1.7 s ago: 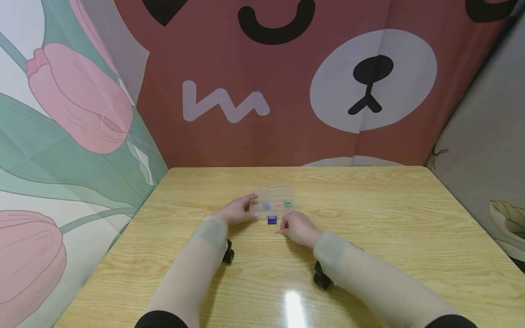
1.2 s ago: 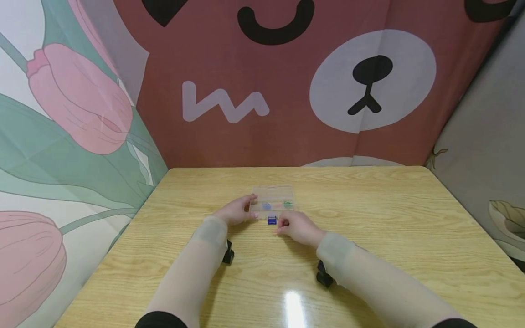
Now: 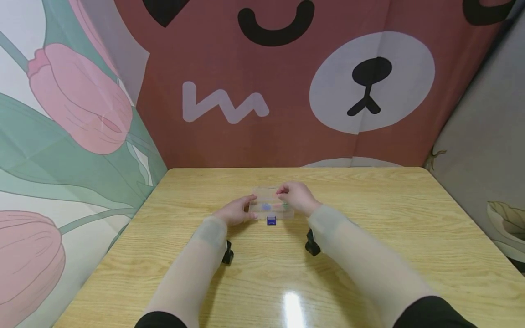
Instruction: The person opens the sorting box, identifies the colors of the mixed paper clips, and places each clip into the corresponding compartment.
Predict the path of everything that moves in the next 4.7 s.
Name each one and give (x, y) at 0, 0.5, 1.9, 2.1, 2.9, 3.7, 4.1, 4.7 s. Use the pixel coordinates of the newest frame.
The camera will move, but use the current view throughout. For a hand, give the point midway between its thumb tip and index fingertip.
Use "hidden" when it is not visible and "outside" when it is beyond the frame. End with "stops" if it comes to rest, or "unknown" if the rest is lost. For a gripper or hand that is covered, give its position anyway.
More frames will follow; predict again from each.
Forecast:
red paper clip: (311, 232) (311, 232) (311, 232) (311, 232) (311, 232) (309, 232) (310, 227) (306, 212)
right hand: (279, 196) (280, 199) (299, 205) (305, 207) (315, 230) (317, 232) (317, 227) (310, 211)

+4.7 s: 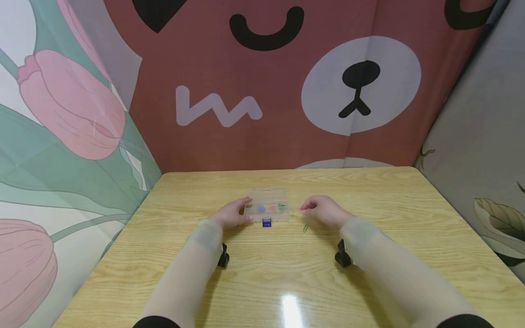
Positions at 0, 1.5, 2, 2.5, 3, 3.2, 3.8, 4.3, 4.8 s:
red paper clip: (300, 212) (272, 202) (271, 205) hidden hidden hidden hidden hidden hidden
right hand: (304, 211) (275, 202) (273, 204) (275, 203) (287, 205) (294, 207) (306, 227) (309, 229) (310, 229)

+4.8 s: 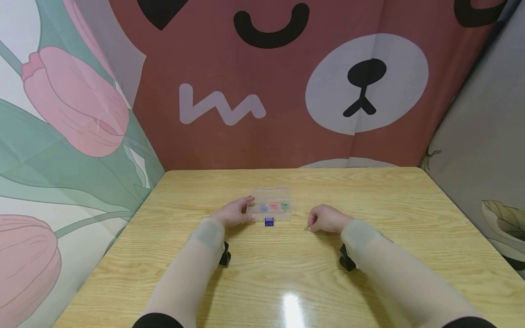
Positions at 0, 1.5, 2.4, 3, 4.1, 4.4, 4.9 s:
green paper clip: (307, 229) (306, 228) (300, 212) (288, 200) hidden hidden hidden
right hand: (313, 229) (312, 229) (304, 211) (293, 200) (286, 203) stops

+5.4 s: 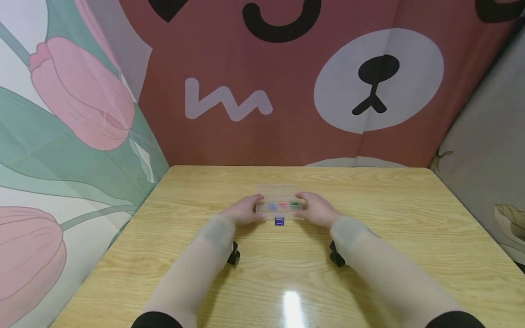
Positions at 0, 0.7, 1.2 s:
clear plastic sorting box with blue latch: (279, 206) (292, 208) (302, 209)

